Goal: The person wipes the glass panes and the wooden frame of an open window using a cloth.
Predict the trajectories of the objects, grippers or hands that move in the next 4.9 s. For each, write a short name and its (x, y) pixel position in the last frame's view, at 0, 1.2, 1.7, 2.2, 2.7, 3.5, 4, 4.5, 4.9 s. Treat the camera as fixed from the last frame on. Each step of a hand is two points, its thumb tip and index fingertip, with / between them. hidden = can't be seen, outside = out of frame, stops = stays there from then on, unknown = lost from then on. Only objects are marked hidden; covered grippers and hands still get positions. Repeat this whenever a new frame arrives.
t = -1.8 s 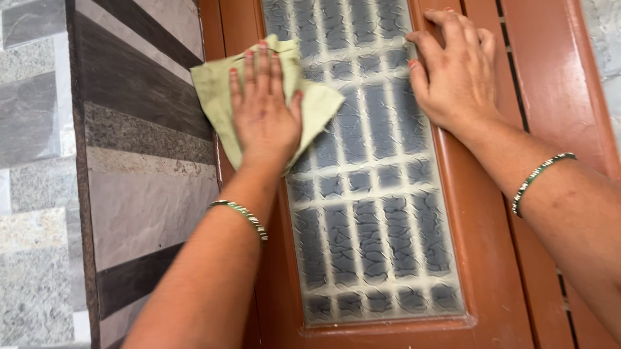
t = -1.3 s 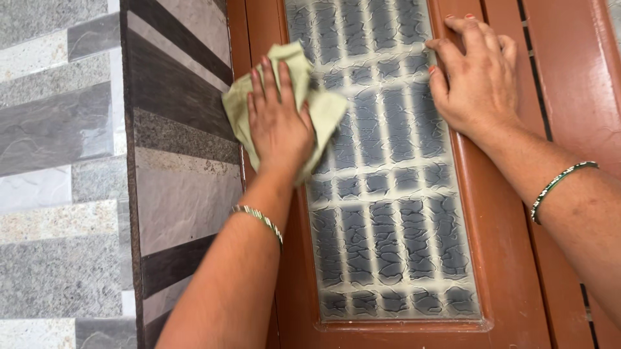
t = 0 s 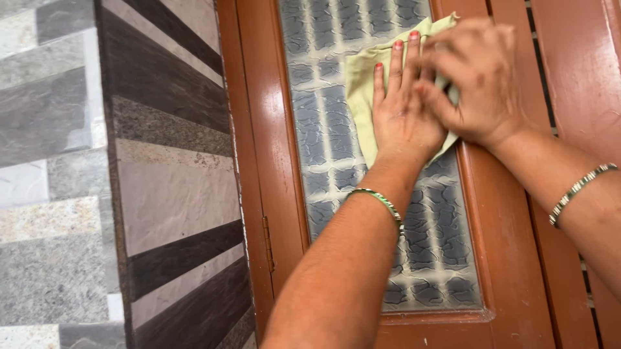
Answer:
light green cloth: (403, 89) (437, 83) (439, 107) (441, 137) (443, 173) (318, 144) (280, 141) (262, 99) (284, 192)
left hand: (445, 94)/(430, 40) (332, 120)/(316, 83) (337, 120)/(320, 82) (338, 121)/(321, 81) (338, 148)/(319, 106) (289, 146)/(252, 118) (282, 133)/(236, 107) (275, 135)/(239, 110) (279, 137)/(246, 118)
right hand: (420, 86)/(423, 62) (427, 84)/(449, 31) unknown

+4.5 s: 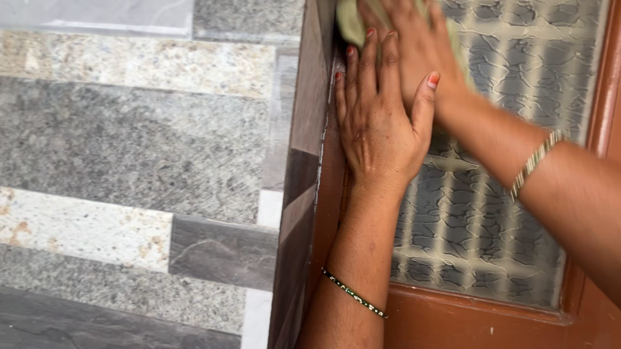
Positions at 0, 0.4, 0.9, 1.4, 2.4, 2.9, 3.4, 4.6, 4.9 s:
light green cloth: (403, 34) (398, 154) (436, 80) (463, 83) hidden hidden hidden (427, 108) (409, 123)
left hand: (433, 78)/(390, 35) (436, 83)/(391, 49) (436, 84)/(387, 41) (436, 98)/(394, 56) (431, 111)/(400, 63) (425, 115)/(398, 66) (422, 115)/(395, 65) (435, 119)/(385, 72) (437, 110)/(384, 69)
right hand: (368, 61)/(364, 11) (380, 165)/(374, 109) (399, 110)/(411, 47) (439, 83)/(445, 36) unknown

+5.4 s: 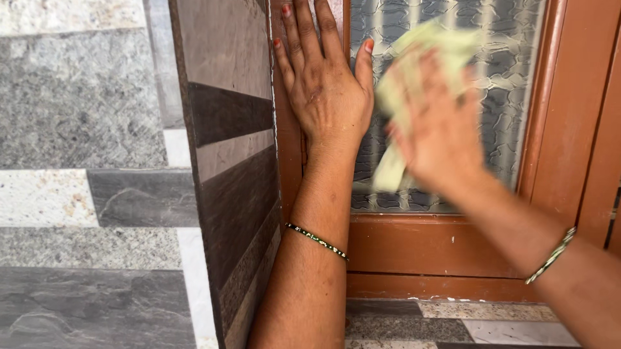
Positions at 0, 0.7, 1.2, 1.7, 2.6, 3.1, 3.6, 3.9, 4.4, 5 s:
light green cloth: (422, 87) (496, 61) (506, 61) (457, 81) (451, 79) (508, 83) (577, 44) (593, 31) (563, 113) (508, 142)
left hand: (367, 38)/outside (370, 54)/(319, 8) (374, 66)/(332, 16) (364, 73)/(335, 21) (354, 80)/(331, 23) (371, 79)/(334, 26) (367, 79)/(331, 26) (366, 76)/(329, 23) (371, 80)/(334, 27) (374, 121)/(341, 71)
right hand: (386, 127)/(394, 70) (456, 82)/(501, 22) (462, 83)/(498, 18) (444, 99)/(454, 45) (418, 115)/(420, 64) (480, 87)/(500, 33) (550, 60)/(587, 4) (555, 49)/outside (543, 141)/(538, 81) (496, 167)/(500, 113)

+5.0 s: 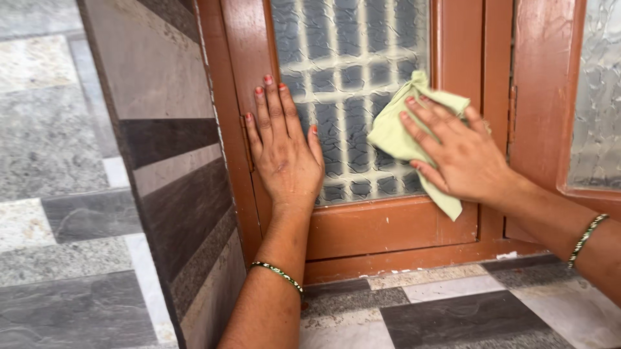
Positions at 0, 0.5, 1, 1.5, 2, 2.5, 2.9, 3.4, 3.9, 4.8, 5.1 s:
light green cloth: (422, 134) (353, 204) (363, 213) (300, 237) (377, 221) (372, 229) (453, 209) (458, 206) (427, 210) (316, 227) (305, 243)
left hand: (313, 126)/(278, 85) (311, 145)/(288, 103) (297, 157)/(275, 117) (283, 174)/(255, 143) (305, 183)/(266, 152) (304, 186)/(265, 151) (304, 189)/(271, 149) (302, 186)/(271, 148) (300, 182)/(268, 146) (277, 175)/(246, 145) (277, 173)/(244, 144)
right hand: (416, 155)/(414, 110) (343, 219)/(337, 201) (347, 228)/(343, 210) (294, 259)/(291, 243) (355, 259)/(345, 221) (360, 258)/(337, 224) (455, 235)/(437, 188) (453, 234)/(442, 179) (419, 239)/(405, 194) (305, 252)/(302, 226) (306, 267)/(307, 253)

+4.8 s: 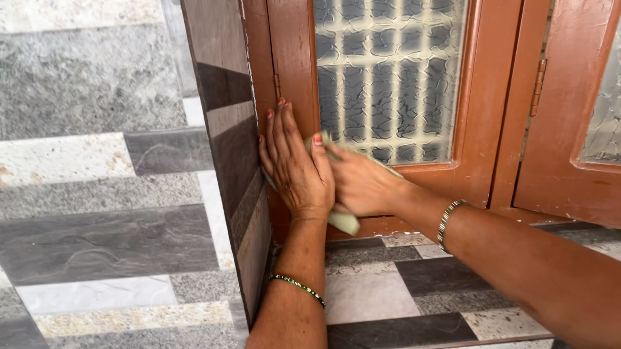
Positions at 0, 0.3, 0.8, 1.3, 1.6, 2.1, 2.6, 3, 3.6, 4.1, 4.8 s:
light green cloth: (340, 184) (326, 199) (344, 197) (392, 183) (461, 171) (404, 129) (366, 43) outside outside outside outside
left hand: (315, 132)/(284, 101) (314, 130)/(282, 99) (317, 130)/(283, 98) (321, 136)/(286, 100) (321, 137)/(287, 101) (324, 136)/(296, 96) (325, 49)/outside outside outside outside outside
right hand: (328, 207)/(325, 183) (328, 221)/(328, 208) (328, 215)/(334, 196) (387, 211)/(369, 173) (443, 199)/(431, 159) (390, 140)/(369, 104) (348, 62)/(336, 4) outside outside outside outside

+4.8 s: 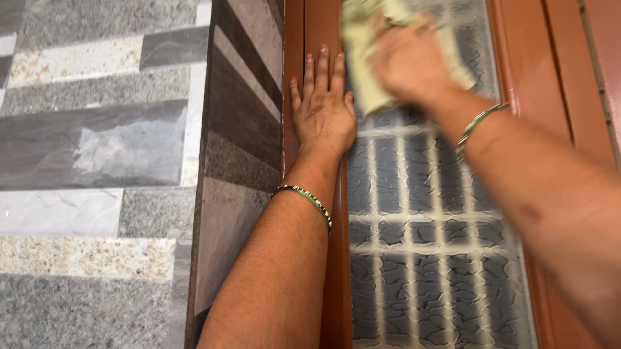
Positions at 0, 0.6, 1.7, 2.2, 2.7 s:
light green cloth: (398, 53) hidden (350, 76) (385, 115) (492, 73)
left hand: (349, 95)/(339, 52) (347, 98)/(337, 55) (354, 77)/(306, 44) (355, 87)/(317, 51) (362, 86)/(328, 50)

